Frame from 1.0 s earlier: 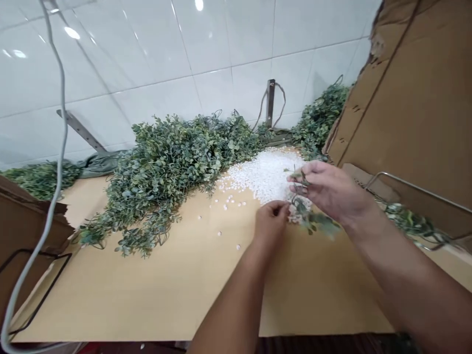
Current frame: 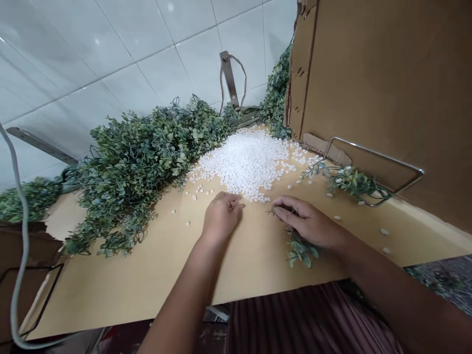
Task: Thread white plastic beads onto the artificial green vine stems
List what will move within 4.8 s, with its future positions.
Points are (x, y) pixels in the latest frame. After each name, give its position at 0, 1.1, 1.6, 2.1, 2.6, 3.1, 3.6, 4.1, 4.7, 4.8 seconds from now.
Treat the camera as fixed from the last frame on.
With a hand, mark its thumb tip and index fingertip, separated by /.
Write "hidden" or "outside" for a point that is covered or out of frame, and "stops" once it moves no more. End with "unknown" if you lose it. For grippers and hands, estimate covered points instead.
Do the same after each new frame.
green artificial vine sprig: (299, 244) (289, 246) (289, 241) (292, 239) (292, 242) (296, 246) (298, 248) (297, 251) stops
left hand: (241, 205)/(244, 201) (274, 206)/(271, 202) (272, 206)/(268, 202) (276, 207)/(272, 201) (277, 207)/(274, 202) (277, 208)/(274, 203) (276, 209)/(275, 204) (280, 209)/(277, 209) stops
right hand: (272, 210)/(272, 216) (274, 211)/(275, 220) (277, 210)/(276, 212) (278, 208)/(278, 212) (278, 212)/(280, 218) (278, 213)/(280, 219) (276, 212)/(274, 218) (277, 211)/(276, 219) (278, 212)/(279, 220) (278, 212)/(280, 221)

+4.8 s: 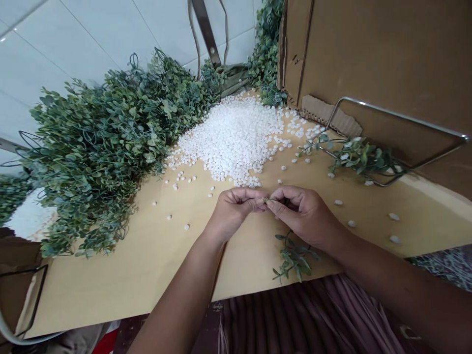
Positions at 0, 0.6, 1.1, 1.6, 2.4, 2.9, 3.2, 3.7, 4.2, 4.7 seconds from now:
green artificial vine sprig: (294, 251) (291, 247) (289, 241) (287, 224) (274, 201) (274, 204) (268, 203) (273, 200) (273, 205) (268, 209)
white plastic bead: (265, 201) (264, 199) (265, 197) (273, 181) (258, 190) (264, 193) (262, 188) (263, 182) (271, 175) (270, 179)
left hand: (273, 200)/(268, 199) (274, 199)/(268, 197) (274, 199)/(267, 196) (260, 191)/(259, 183) (266, 196)/(261, 196) (247, 189)/(248, 188) (234, 180)/(240, 175) (246, 178)/(246, 176) (257, 187)/(255, 182) (256, 187)/(252, 186)
right hand: (269, 202)/(271, 212) (268, 201)/(268, 211) (268, 198)/(270, 208) (271, 185)/(275, 193) (268, 201)/(260, 189) (268, 196)/(269, 206) (265, 195)/(271, 202) (259, 190)/(264, 202) (258, 188)/(258, 193) (254, 185)/(257, 192)

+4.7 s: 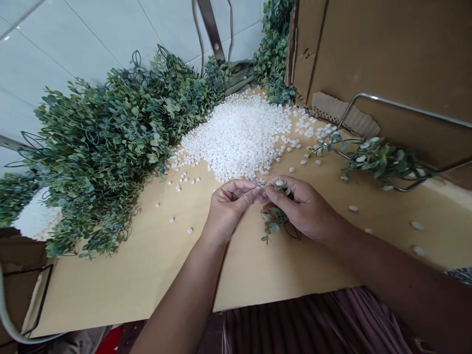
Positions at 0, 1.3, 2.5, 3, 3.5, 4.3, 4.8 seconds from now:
green artificial vine sprig: (277, 215) (282, 217) (279, 212) (277, 241) (282, 234) (282, 230) (294, 233)
white plastic bead: (279, 183) (282, 186) (283, 180) (313, 237) (306, 268) hidden hidden
left hand: (263, 191)/(259, 189) (270, 197)/(265, 192) (269, 194)/(263, 188) (264, 211)/(270, 215) (256, 202)/(253, 190) (257, 190)/(256, 182) (265, 198)/(261, 188)
right hand: (262, 189)/(264, 196) (265, 193)/(267, 202) (266, 185)/(269, 193) (322, 160)/(304, 212) (265, 203)/(258, 207) (269, 197)/(265, 201) (268, 196)/(268, 202)

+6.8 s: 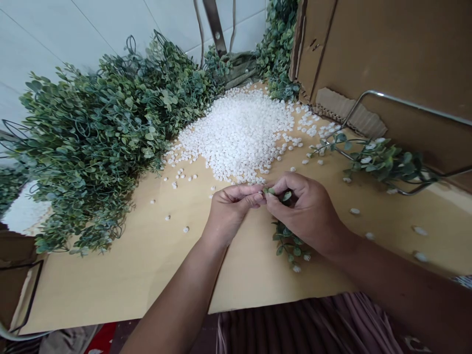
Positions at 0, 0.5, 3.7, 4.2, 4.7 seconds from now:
left hand: (271, 196)/(264, 190) (270, 195)/(264, 189) (280, 203)/(289, 196) (277, 206)/(291, 200) unknown

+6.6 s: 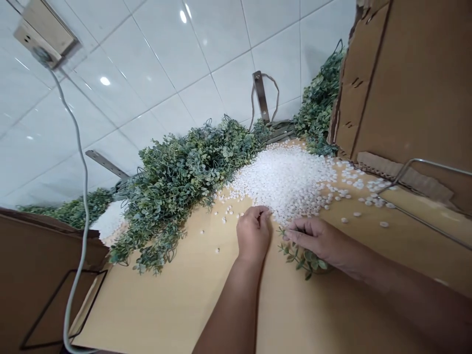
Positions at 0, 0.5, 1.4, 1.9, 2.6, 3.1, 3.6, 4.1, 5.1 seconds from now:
green artificial vine sprig: (303, 256) (295, 239) (298, 241) (300, 243) (304, 245) (307, 247) (307, 248) (305, 250) (310, 234)
white plastic bead: hidden (278, 216) (283, 221) (283, 222) (285, 223) (286, 225) (287, 226) (287, 228) hidden
left hand: (265, 213)/(270, 211) (284, 217)/(281, 214) (290, 223)/(287, 220) (291, 224)/(287, 219) (292, 225)/(288, 220) (293, 227)/(290, 223) (295, 228)/(291, 223) (296, 230)/(291, 226) (294, 235)/(294, 225)
right hand: (282, 232)/(289, 244) (287, 225)/(289, 232) (289, 228)/(291, 235) (289, 228)/(295, 237) (290, 227)/(300, 235) (290, 228)/(300, 235) (291, 230)/(301, 236) (291, 231)/(299, 238) (298, 207)/(300, 211)

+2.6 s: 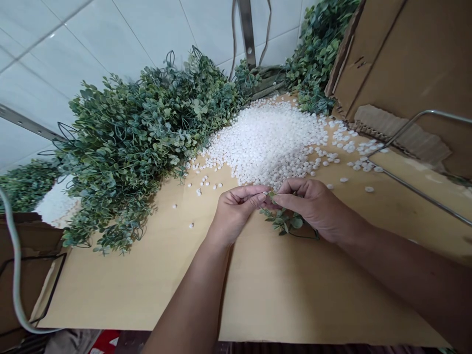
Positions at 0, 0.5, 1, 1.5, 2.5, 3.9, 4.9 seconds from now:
green artificial vine sprig: (286, 217) (288, 218) (289, 220) (285, 222) (294, 205) (281, 216) (269, 237)
white plastic bead: (265, 194) (268, 195) (268, 197) (267, 199) hidden (265, 250) (246, 246)
left hand: (275, 196)/(270, 190) (275, 198)/(271, 193) (277, 199)/(273, 193) (278, 201)/(273, 197) (275, 206)/(275, 194) (264, 196)/(268, 200) (252, 201)/(253, 200)
right hand: (271, 198)/(281, 206) (271, 199)/(282, 206) (272, 200)/(282, 207) (271, 202)/(280, 209) (282, 174)/(285, 179) (269, 209)/(269, 203) (264, 211)/(279, 225)

